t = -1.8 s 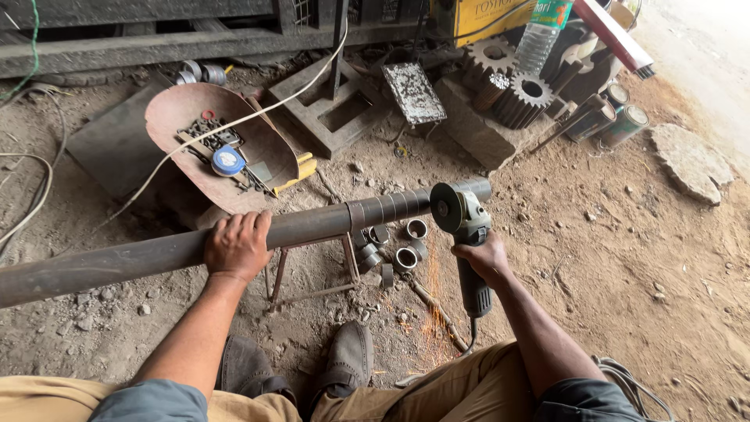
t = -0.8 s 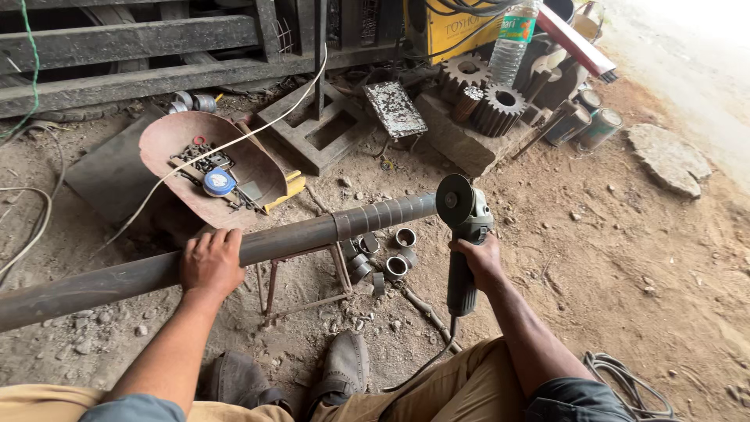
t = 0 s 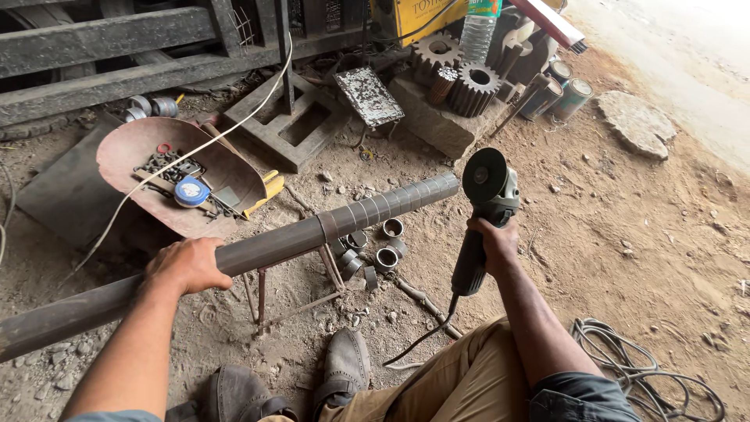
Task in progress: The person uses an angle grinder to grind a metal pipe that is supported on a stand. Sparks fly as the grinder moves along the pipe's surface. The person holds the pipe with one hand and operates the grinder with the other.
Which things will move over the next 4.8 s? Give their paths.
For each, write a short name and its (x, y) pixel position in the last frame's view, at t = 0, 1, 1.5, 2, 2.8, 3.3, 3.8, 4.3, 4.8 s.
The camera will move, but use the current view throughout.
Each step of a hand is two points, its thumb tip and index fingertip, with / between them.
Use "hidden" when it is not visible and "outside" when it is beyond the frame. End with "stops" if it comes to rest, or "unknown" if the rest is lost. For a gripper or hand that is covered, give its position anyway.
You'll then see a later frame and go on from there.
angle grinder: (485, 213) (431, 239) stops
long metal pipe: (234, 258) (221, 263) (221, 262) (221, 263) (222, 262) (219, 263) (218, 265) (218, 264) (212, 266)
right hand: (471, 225)/(483, 220) (419, 251)/(431, 239) stops

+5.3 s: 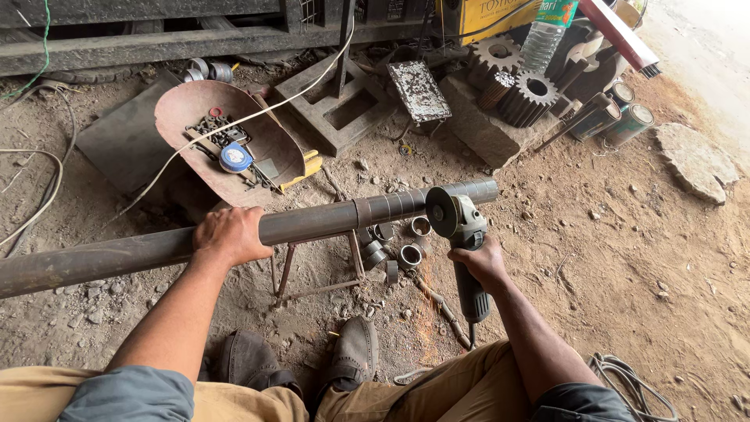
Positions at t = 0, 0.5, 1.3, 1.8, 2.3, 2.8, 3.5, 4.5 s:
left hand: (266, 251)/(253, 226) (266, 252)/(254, 222) (266, 250)/(256, 219) (269, 251)/(256, 215) (262, 250)/(257, 223) (264, 253)/(258, 219) (267, 253)/(260, 212) (266, 253)/(262, 218)

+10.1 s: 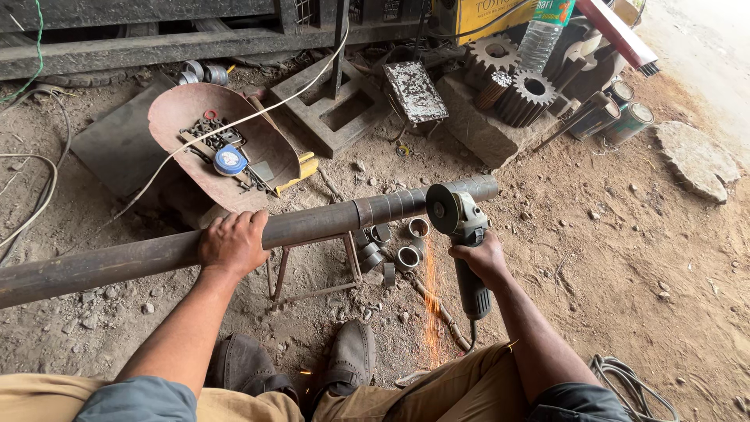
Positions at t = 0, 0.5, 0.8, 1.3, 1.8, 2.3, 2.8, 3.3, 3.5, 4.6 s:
left hand: (266, 253)/(261, 214) (266, 262)/(257, 227) (258, 250)/(256, 231) (260, 248)/(256, 224) stops

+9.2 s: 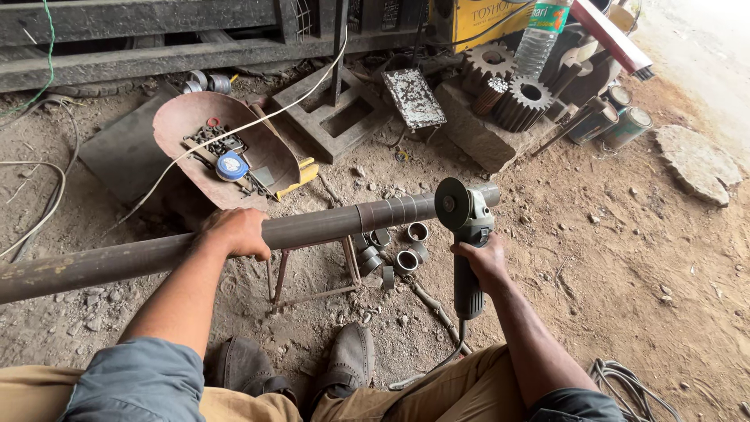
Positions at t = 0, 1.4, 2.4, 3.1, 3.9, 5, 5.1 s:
angle grinder: (470, 238) (457, 246) stops
left hand: (262, 260)/(263, 233) (262, 256)/(262, 232) (264, 256)/(261, 228) (264, 248)/(262, 229) (267, 251)/(261, 222) (271, 252)/(267, 213) (273, 252)/(264, 216)
right hand: (454, 250)/(470, 240) (443, 259)/(453, 250) stops

